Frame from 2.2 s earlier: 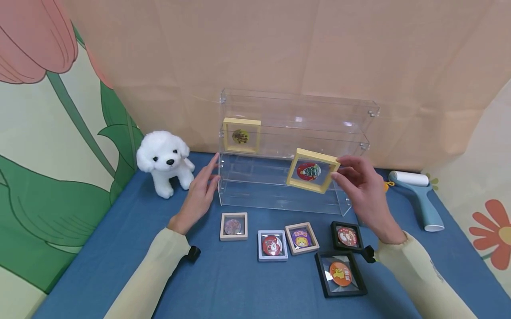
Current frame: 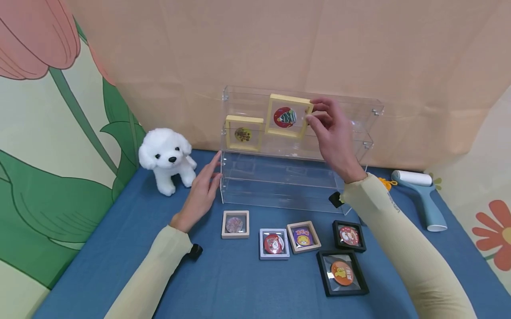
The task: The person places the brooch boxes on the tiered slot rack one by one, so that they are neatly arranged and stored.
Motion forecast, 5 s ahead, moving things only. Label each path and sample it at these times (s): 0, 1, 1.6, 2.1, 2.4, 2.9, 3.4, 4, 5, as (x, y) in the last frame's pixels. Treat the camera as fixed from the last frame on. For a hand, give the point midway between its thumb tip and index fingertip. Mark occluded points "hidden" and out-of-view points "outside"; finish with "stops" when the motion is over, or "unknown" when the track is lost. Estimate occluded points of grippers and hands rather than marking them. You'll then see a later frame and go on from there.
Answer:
yellow brooch box with red and green badge: (287, 117) (281, 127) (280, 136) stops
right hand: (305, 108) (297, 119) (294, 128) (292, 130) (294, 128) (305, 128) (311, 135) (319, 149) (336, 186)

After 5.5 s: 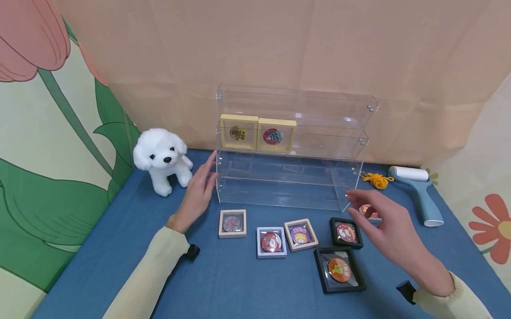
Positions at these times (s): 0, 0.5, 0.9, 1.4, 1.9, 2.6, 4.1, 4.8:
large black brooch box with orange badge: (340, 270) (340, 270) (340, 270) (340, 270) (340, 270) (340, 269) (340, 275) (344, 280)
right hand: (343, 203) (355, 226) (357, 248) (357, 265) (352, 270) (352, 266) (352, 268) (356, 266)

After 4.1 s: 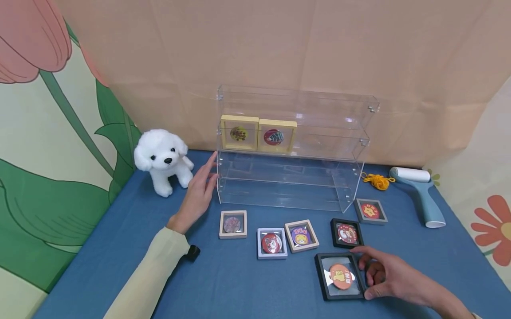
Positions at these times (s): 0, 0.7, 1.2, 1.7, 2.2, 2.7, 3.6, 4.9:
large black brooch box with orange badge: (341, 276) (345, 281) (347, 284) (347, 275) (350, 258) (351, 239) (347, 197) (337, 145)
right hand: (353, 269) (357, 267) (361, 266) (362, 259) (368, 248) (373, 234) (373, 195) (362, 140)

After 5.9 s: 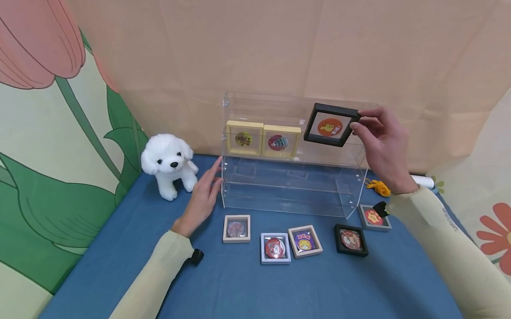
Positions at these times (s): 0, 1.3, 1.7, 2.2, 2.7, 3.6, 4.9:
large black brooch box with orange badge: (331, 126) (321, 135) (317, 143) stops
right hand: (352, 117) (337, 125) (334, 134) (332, 137) (334, 135) (345, 144) (372, 176)

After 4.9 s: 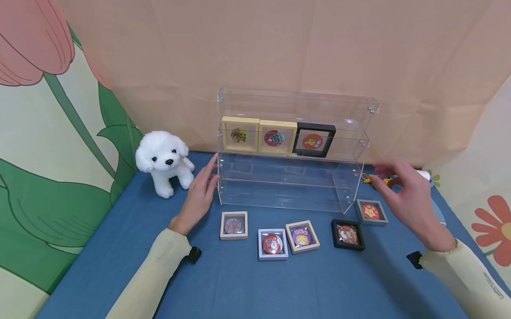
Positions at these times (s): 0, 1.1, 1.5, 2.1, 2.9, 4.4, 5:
right hand: (368, 172) (378, 199) (379, 205) (378, 209) (373, 209) (382, 207) (385, 206)

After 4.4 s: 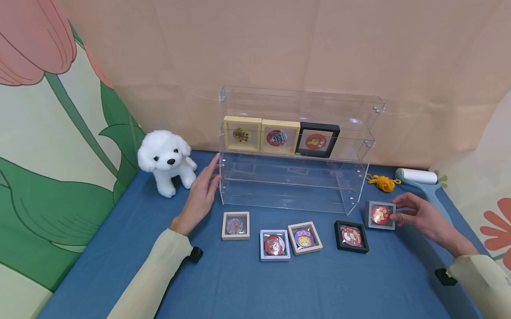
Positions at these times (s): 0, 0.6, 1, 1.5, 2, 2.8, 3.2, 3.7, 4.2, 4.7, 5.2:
gray brooch box with red star badge: (381, 215) (382, 216) (384, 214) (378, 214) (364, 210) (335, 198) (318, 191) (297, 180) (283, 172) (263, 161) (250, 152)
right hand: (387, 209) (390, 208) (394, 207) (389, 209) (377, 206) (349, 197) (332, 191) (311, 179) (296, 170) (274, 160) (260, 150)

